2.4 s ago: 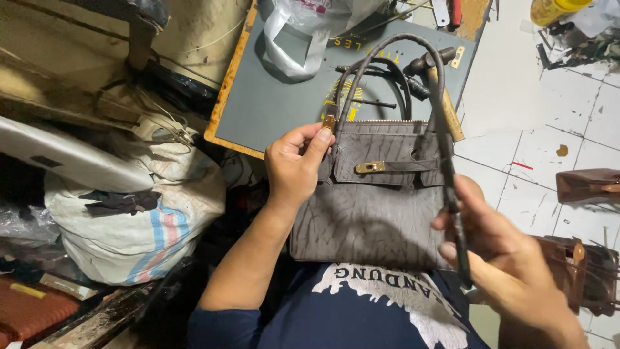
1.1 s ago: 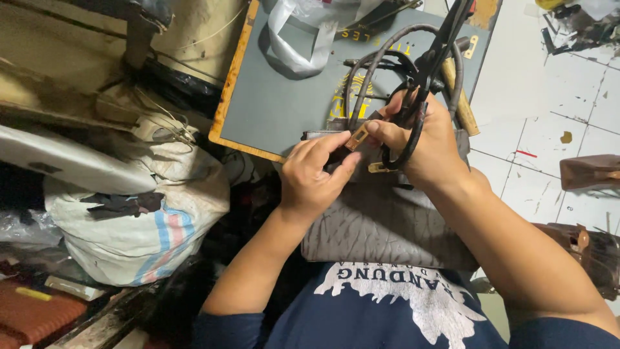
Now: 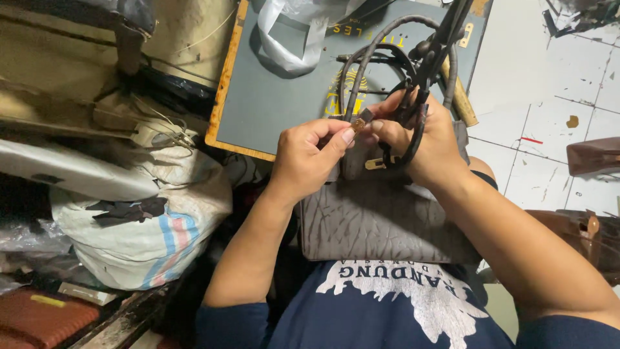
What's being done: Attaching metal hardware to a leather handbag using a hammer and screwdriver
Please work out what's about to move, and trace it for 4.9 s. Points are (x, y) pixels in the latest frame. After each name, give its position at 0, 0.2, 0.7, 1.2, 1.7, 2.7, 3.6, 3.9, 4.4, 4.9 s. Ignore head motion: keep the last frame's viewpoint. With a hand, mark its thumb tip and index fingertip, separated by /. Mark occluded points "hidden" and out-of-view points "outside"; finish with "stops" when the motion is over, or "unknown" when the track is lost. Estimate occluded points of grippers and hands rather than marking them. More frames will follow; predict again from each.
large black scissors: (429, 70) (430, 69) (424, 75) (416, 79) (415, 79) (401, 123) (415, 186) (408, 197) stops
gray-brown leather handbag: (386, 199) (385, 198) (385, 200) (386, 197) (387, 198) (383, 196) (393, 214) (398, 224) (393, 234) (392, 230)
gold metal strap plate: (357, 126) (358, 126) (358, 129) (357, 131) (352, 136) (339, 121) (370, 145) (392, 160) (400, 170) (399, 168)
left hand: (349, 130)/(353, 129) (350, 131)/(354, 129) (351, 133)/(354, 130) (351, 131)/(354, 132) (340, 128)/(356, 129) (336, 126)/(338, 125) (366, 150)/(367, 149) (385, 164)/(385, 162) (395, 176)/(393, 174) (394, 174)/(392, 172)
right hand: (364, 125)/(378, 111) (369, 125)/(382, 113) (365, 126)/(379, 113) (365, 125)/(382, 111) (365, 124)/(382, 109) (387, 141)/(373, 154) (408, 215)/(391, 214) (394, 222)/(383, 207) (390, 228)/(382, 211) (383, 227)/(378, 211)

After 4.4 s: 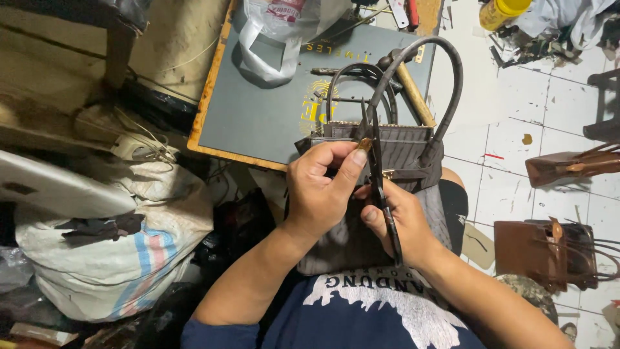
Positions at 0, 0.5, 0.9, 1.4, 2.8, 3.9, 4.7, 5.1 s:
large black scissors: (378, 179) (375, 181) (373, 182) (371, 183) (359, 181) (380, 185) (380, 186) (394, 188)
gray-brown leather handbag: (362, 204) (361, 200) (359, 200) (356, 199) (376, 190) (358, 198) stops
gold metal strap plate: (364, 145) (364, 143) (361, 144) (359, 145) (351, 151) (356, 160) (355, 160) (354, 165)
left hand: (361, 150)/(359, 150) (359, 148)/(358, 148) (357, 147)/(355, 148) (355, 148)/(354, 150) (350, 156)/(347, 155) (351, 168)/(351, 164) stops
right hand: (361, 204)/(355, 194) (355, 203)/(351, 195) (355, 202)/(349, 196) (352, 200)/(352, 209) (339, 200)/(346, 210) (370, 213)/(371, 207) (372, 212)/(383, 217) (386, 214)/(393, 216)

